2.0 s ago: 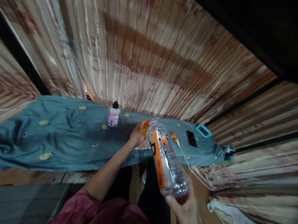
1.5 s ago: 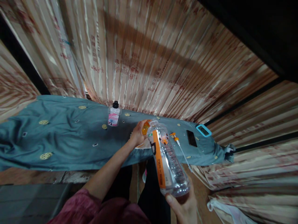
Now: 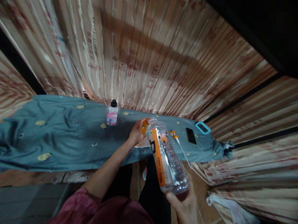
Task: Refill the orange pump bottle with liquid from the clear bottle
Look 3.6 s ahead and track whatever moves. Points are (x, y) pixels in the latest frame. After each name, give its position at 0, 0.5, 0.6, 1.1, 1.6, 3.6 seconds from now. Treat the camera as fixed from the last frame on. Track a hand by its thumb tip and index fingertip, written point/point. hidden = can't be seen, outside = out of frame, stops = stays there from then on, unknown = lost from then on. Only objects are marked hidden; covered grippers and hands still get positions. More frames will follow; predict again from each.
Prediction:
right hand: (165, 187)/(178, 169) (165, 187)/(178, 171) (165, 187)/(177, 170) (170, 192)/(178, 169) (169, 194)/(177, 167) (169, 189)/(177, 168)

